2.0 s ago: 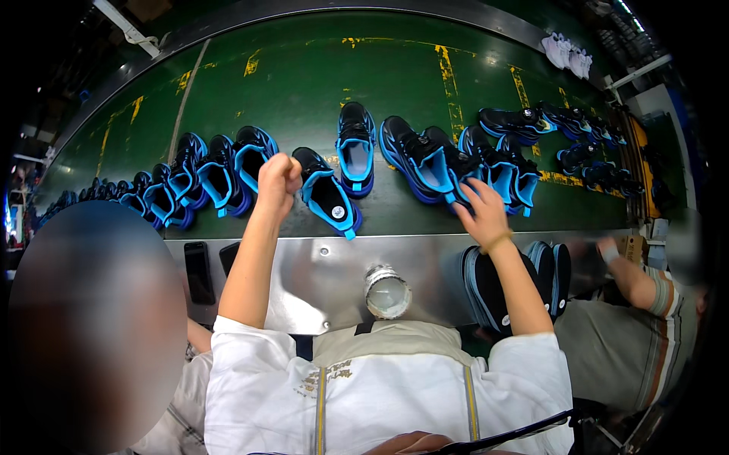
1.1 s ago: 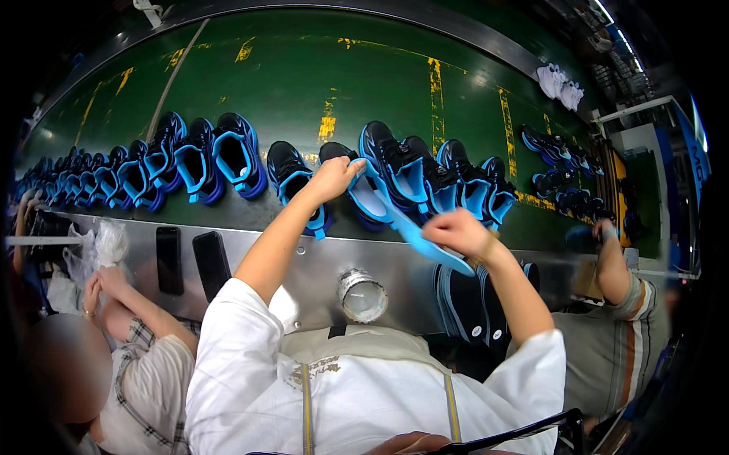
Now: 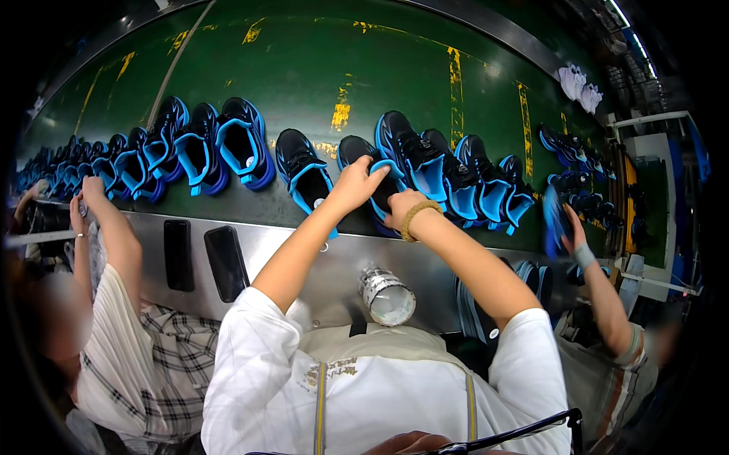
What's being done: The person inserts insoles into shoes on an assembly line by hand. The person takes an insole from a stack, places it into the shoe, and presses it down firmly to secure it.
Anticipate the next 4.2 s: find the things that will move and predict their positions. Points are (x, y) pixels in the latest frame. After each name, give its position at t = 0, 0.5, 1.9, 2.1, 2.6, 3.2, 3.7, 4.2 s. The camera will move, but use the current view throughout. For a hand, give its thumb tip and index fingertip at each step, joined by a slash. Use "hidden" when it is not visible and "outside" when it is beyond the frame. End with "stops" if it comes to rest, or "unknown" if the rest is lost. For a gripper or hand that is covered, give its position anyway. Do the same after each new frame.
black and blue sneaker: (371, 179) (367, 180) (365, 194) (346, 173) (344, 163) stops
black and blue sneaker: (410, 154) (410, 154) (410, 154) (410, 154) (411, 166) (406, 179) stops
black insole with blue underside: hidden hidden hidden (527, 289) (528, 281) (410, 192) (410, 197) hidden
left hand: (383, 169)/(368, 173) (377, 169)/(365, 179) (350, 173)/(341, 168) (331, 138)/(330, 122) (422, 144)/(402, 144) (412, 164)/(392, 174) (417, 171)/(396, 178) (415, 169)/(397, 177)
right hand: (390, 218)/(395, 210) (380, 213)/(379, 200) (422, 253)/(420, 229) (481, 278)/(494, 258) (520, 312)/(533, 297) (411, 209)/(412, 205) (417, 217)/(417, 213) (407, 206)/(406, 199)

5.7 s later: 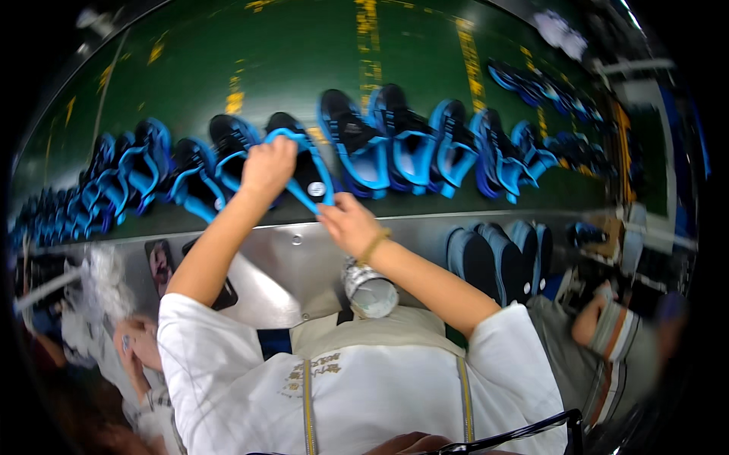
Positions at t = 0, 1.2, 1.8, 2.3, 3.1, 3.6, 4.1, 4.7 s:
black and blue sneaker: (353, 142) (363, 157) (349, 155) (347, 157) (352, 163) (354, 170) (338, 155) (338, 156)
black insole with blue underside: hidden (445, 204) (359, 167) (353, 172) (360, 171) (365, 170) stops
left hand: (284, 157)/(283, 154) (372, 139)/(349, 131) (357, 138)/(334, 146) (352, 142)/(328, 160) (344, 154)/(336, 134) (347, 169)/(344, 161) (321, 151)/(320, 146) (318, 144)/(316, 163)
right hand: (324, 225)/(322, 210) (442, 202)/(441, 200) (360, 185)/(364, 177) (355, 184)/(356, 180) (360, 203)/(364, 195) (386, 227)/(388, 215) (373, 197)/(377, 178) (502, 251)/(509, 229)

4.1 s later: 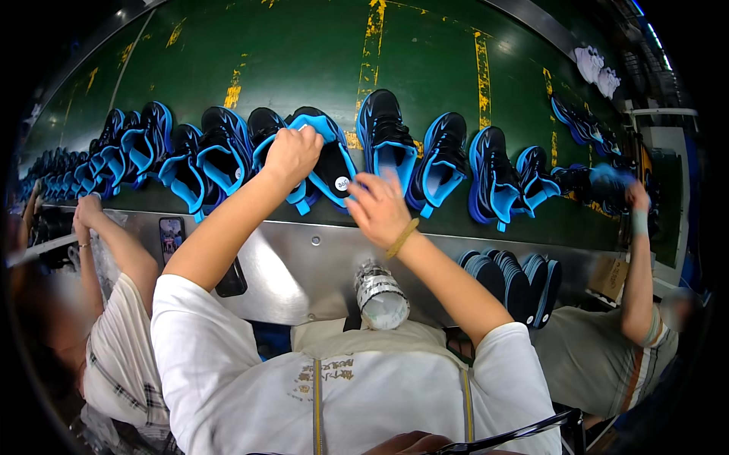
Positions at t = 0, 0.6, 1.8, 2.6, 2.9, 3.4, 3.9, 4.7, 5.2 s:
black and blue sneaker: (386, 139) (386, 139) (410, 168) (416, 175) (414, 176) (414, 175) (416, 176) (399, 164) (398, 158)
black insole with blue underside: hidden (519, 294) (427, 183) (432, 189) (424, 183) (430, 190) (436, 197) (408, 174) (408, 174)
left hand: (308, 150)/(307, 145) (293, 143)/(288, 161) (433, 154)/(419, 162) (443, 158)/(416, 166) (442, 156)/(417, 167) (436, 155)/(417, 168) (434, 167)/(433, 157) (383, 125)/(376, 135) (476, 180)/(471, 154)
right hand: (350, 204)/(356, 185) (484, 282)/(496, 260) (433, 203)/(434, 197) (436, 211)/(436, 209) (425, 201)/(423, 198) (420, 204)/(419, 193) (426, 225)/(429, 210) (503, 255)/(509, 239) (534, 322)/(546, 306)

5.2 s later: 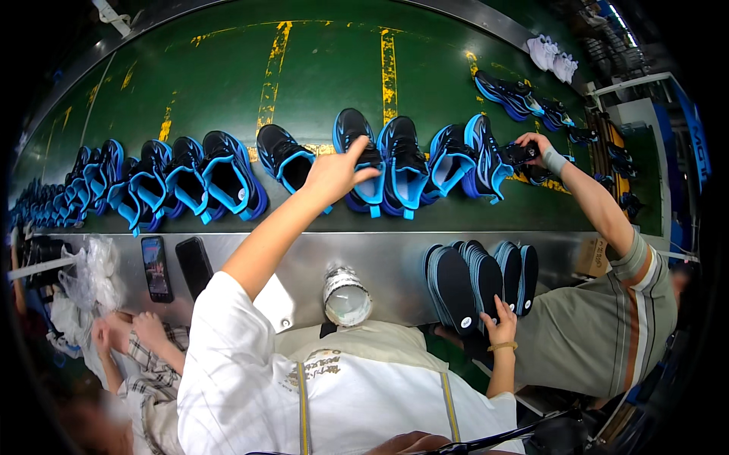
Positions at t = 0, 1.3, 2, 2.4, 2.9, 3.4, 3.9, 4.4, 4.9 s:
black and blue sneaker: (359, 159) (356, 174) (356, 178) (358, 176) (347, 180) (335, 161) stops
black and blue sneaker: (402, 165) (402, 165) (402, 165) (402, 165) (402, 165) (402, 165) (408, 166) (406, 185) (402, 180)
black insole with blue underside: (486, 284) (364, 186) (365, 191) (365, 194) (347, 175) stops
black insole with blue underside: hidden hidden hidden hidden hidden (484, 272) (485, 281) (436, 193) (417, 187)
left hand: (370, 170)/(363, 145) (370, 158)/(347, 166) (365, 155)/(349, 151) (361, 178)/(356, 161) (338, 192)/(335, 188) (313, 134)/(312, 145) (417, 174)/(411, 150) (401, 154)/(381, 164) (401, 158)/(383, 162)
right hand: (485, 317)/(497, 298) (365, 209)/(368, 204) (371, 217)/(364, 201) (359, 223)/(372, 217) (378, 247)/(376, 233) (435, 252)/(438, 234) (485, 316)/(497, 307) (439, 224)/(442, 221) (419, 209)/(419, 207)

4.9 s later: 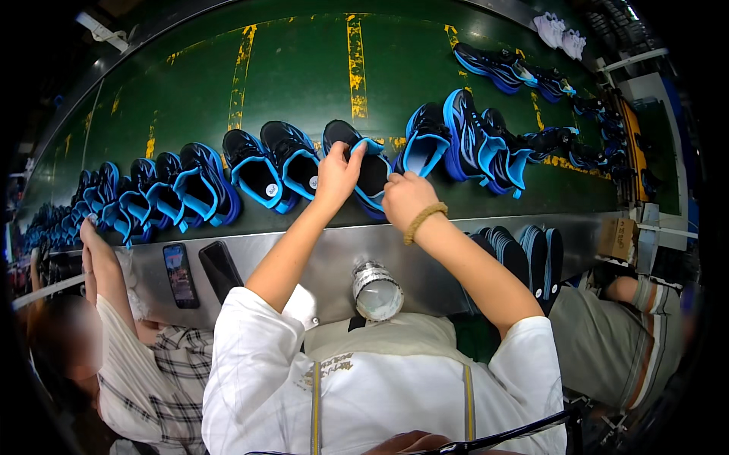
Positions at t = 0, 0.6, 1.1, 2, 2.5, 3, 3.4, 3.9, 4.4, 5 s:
black and blue sneaker: (362, 169) (360, 169) (358, 168) (360, 172) (352, 161) stops
black and blue sneaker: (423, 143) (423, 143) (423, 143) (423, 143) (423, 143) (423, 143) (422, 154) (417, 165) stops
black insole with blue underside: hidden hidden hidden hidden (530, 254) (531, 263) (546, 261) (452, 193) (429, 176) (426, 179)
left hand: (363, 146)/(348, 153) (364, 145)/(350, 148) (364, 150)/(352, 159) (364, 167)/(355, 155) (335, 154)/(335, 149) (358, 128)/(355, 139) (431, 142)/(431, 122) (421, 143)/(406, 145) (422, 143)/(407, 149) (421, 146)/(410, 154)
right hand: (389, 199)/(390, 197) (379, 204)/(385, 195) (377, 198)/(374, 187) (392, 226)/(392, 211) (381, 215)/(379, 198) (525, 288)/(533, 270) (541, 284)/(555, 268) (452, 187)/(451, 189) (432, 200)/(439, 192) (421, 181)/(421, 177)

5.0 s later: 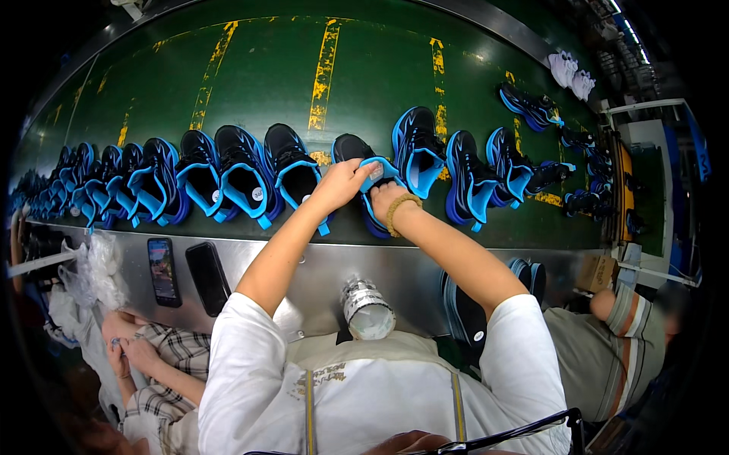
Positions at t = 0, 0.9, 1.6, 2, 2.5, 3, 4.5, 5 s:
black and blue sneaker: (418, 151) (418, 151) (418, 151) (418, 151) (424, 163) (431, 196) (430, 195) (427, 189)
black insole with blue underside: hidden hidden (486, 295) (485, 297) (521, 274) (444, 206) hidden hidden
left hand: (374, 166)/(365, 172) (372, 181)/(365, 161) (343, 172)/(336, 170) (360, 129)/(353, 139) (439, 152)/(433, 136) (446, 167)/(426, 176) (441, 171)/(419, 164) (453, 184)/(436, 173)
right hand: (376, 202)/(378, 197) (369, 234)/(385, 227) (381, 251)/(380, 237) (478, 321)/(489, 306) (514, 303)/(529, 287) (450, 224)/(449, 222) (428, 211)/(425, 204) (412, 203)/(405, 200)

